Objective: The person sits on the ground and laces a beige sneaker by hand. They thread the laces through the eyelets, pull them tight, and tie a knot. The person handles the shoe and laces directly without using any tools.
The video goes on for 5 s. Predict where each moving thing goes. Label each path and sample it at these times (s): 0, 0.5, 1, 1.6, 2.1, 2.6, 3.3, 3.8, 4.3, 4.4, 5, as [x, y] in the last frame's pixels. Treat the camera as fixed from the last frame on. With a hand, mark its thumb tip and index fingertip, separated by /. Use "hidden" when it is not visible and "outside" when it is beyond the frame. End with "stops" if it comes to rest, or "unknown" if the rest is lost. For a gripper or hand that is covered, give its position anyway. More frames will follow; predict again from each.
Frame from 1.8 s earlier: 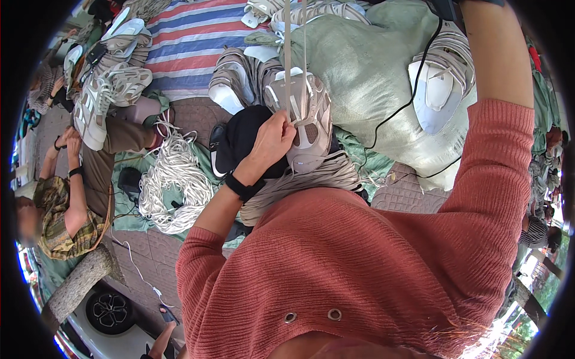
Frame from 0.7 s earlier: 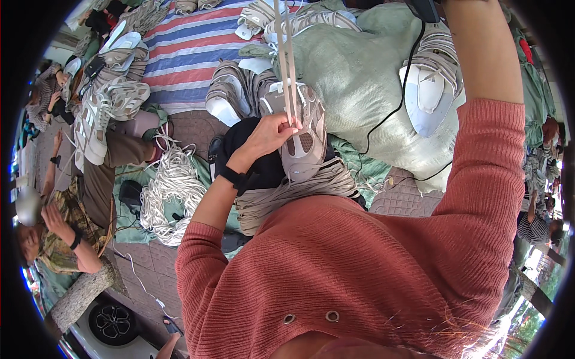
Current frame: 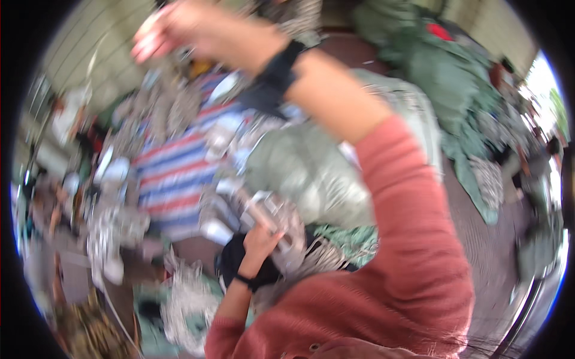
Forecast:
beige sneaker upper: [280, 229] [273, 232] [279, 233] [284, 237] [268, 239] [268, 243] [270, 238] [269, 237] [277, 238] [275, 240] [279, 237]
flat beige shoelace: [264, 218] [228, 180] [251, 169] [277, 241] [269, 241] [257, 250] [265, 244] [265, 244] [274, 247] [273, 248] [282, 240]
left hand: [279, 235]/[266, 225] [254, 226]/[250, 224] [251, 210]/[247, 210] [124, 267]/[127, 274] [164, 313]/[166, 310] [243, 247]/[246, 249] [256, 287]/[256, 285] [272, 264]/[273, 263] [265, 250]/[264, 249] [265, 251]/[264, 250] [275, 247]/[264, 240]
right hand: [138, 35]/[128, 47] [164, 15]/[160, 31] [229, 3]/[227, 7] [375, 44]/[365, 40] [435, 111]/[431, 111] [264, 246]/[261, 245] [287, 265]/[292, 268] [279, 257]/[282, 262] [273, 238]/[269, 238] [273, 239]/[269, 240] [276, 231]/[272, 235]

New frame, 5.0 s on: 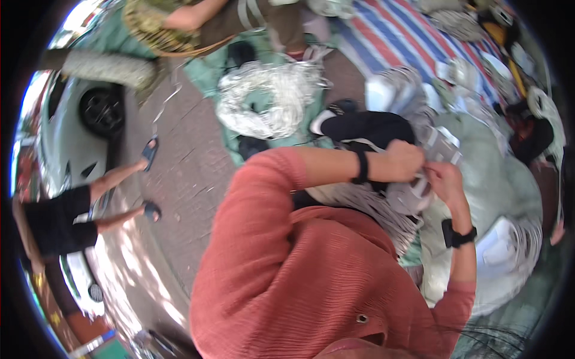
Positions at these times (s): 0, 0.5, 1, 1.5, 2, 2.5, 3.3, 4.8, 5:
beige sneaker upper: [422, 175] [419, 175] [418, 175] [426, 169] [425, 172] [430, 172] [428, 172] [439, 179] [428, 167]
flat beige shoelace: [420, 180] [410, 174] [417, 174] [424, 170] [424, 172] [429, 171] [426, 174] [435, 178] [424, 172]
left hand: [411, 173]/[414, 159] [407, 168]/[412, 158] [408, 167]/[408, 152] [407, 169]/[415, 153] [409, 167]/[410, 158] [413, 148]/[419, 145] [424, 167]/[429, 159] [358, 37]/[361, 47] [282, 32]/[285, 39]
right hand: [428, 171]/[422, 165] [431, 181]/[423, 174] [416, 166]/[415, 162] [485, 146]/[484, 138] [435, 168]/[438, 159] [489, 158]/[490, 151] [465, 193]/[463, 190] [461, 318]/[462, 318] [427, 341]/[430, 340]

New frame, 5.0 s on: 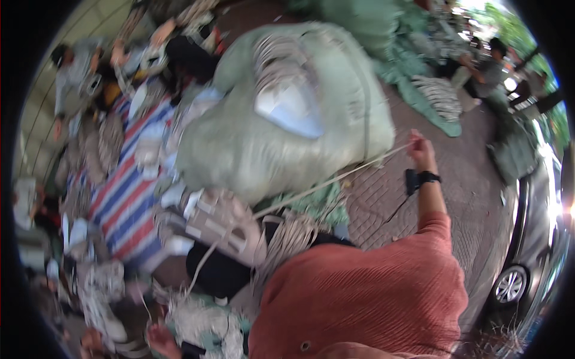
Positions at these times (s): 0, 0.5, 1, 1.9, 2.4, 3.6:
beige sneaker upper: [225, 226] [229, 230] [235, 231] [238, 235] [237, 234] [231, 230]
left hand: [142, 327]/[148, 326] [180, 290]/[181, 291] [223, 224]/[219, 222] [229, 231]/[230, 224] [220, 224]/[221, 222] [220, 237]/[214, 229]
right hand: [416, 139]/[414, 136] [319, 139]/[312, 143] [239, 218]/[240, 216] [238, 226]/[226, 216] [241, 222]/[236, 219] [245, 224]/[239, 223]

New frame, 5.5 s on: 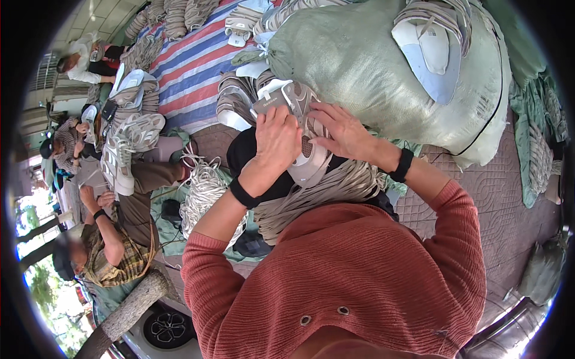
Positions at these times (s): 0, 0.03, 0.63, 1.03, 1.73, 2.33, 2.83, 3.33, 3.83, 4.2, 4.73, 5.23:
beige sneaker upper: [304, 136] [304, 136] [298, 136] [300, 137] [298, 139] [297, 141] [297, 137] [298, 136] [294, 133] [297, 136] [294, 129] [288, 136]
flat beige shoelace: [305, 136] [306, 136] [299, 136] [301, 137] [293, 133] [290, 134] [293, 133] [298, 135] [290, 135] [287, 137] [255, 136] [283, 136]
left hand: [298, 134]/[294, 128] [299, 134]/[294, 127] [291, 142]/[287, 137] [300, 142]/[294, 137] [282, 135]/[283, 121] [288, 138]/[284, 118] [288, 134]/[286, 122] [287, 132]/[290, 120] [267, 125]/[265, 123] [267, 121]/[269, 137] [129, 154]/[137, 152] [125, 233]/[125, 222]
right hand: [320, 137]/[314, 115] [319, 139]/[313, 116] [311, 144]/[306, 118] [313, 142]/[307, 119] [305, 132]/[302, 128] [311, 131]/[306, 130] [306, 133]/[302, 125] [314, 134]/[312, 128] [311, 134]/[306, 125] [304, 123]/[299, 121] [284, 148]/[285, 142] [361, 0]/[349, 4]

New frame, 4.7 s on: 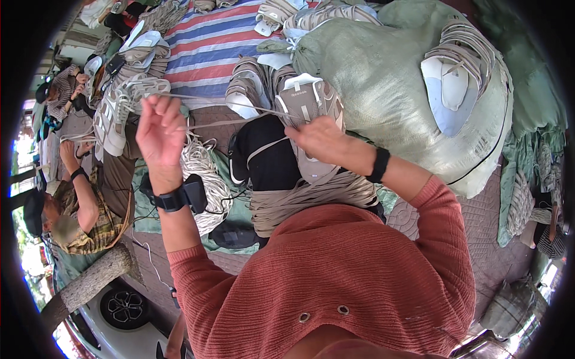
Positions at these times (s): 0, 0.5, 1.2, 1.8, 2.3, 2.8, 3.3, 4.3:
flat beige shoelace: [280, 121] [308, 129] [313, 130] [307, 133] [305, 137] [312, 131] [316, 124] [317, 121]
left hand: [142, 102]/[153, 101] [103, 196]/[105, 184] [196, 157]/[203, 150] [290, 138]/[288, 137] [294, 136]/[291, 146] [293, 146]/[292, 140] [275, 112]/[270, 127] [295, 130]/[295, 117]
right hand: [298, 142]/[300, 136] [422, 33]/[414, 33] [534, 135]/[531, 130] [307, 116]/[303, 117] [304, 132]/[298, 132] [300, 118]/[298, 117] [450, 0]/outside [365, 24]/[376, 29]

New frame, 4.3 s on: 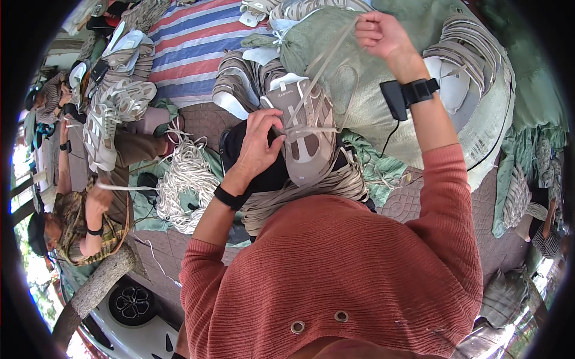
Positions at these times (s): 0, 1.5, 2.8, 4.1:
left hand: [281, 137]/[279, 126] [268, 132]/[269, 122] [180, 156]/[174, 170] [295, 119]/[296, 117]
right hand: [355, 18]/[366, 24] [299, 124]/[300, 116] [320, 125]/[320, 132] [311, 126]/[306, 104]

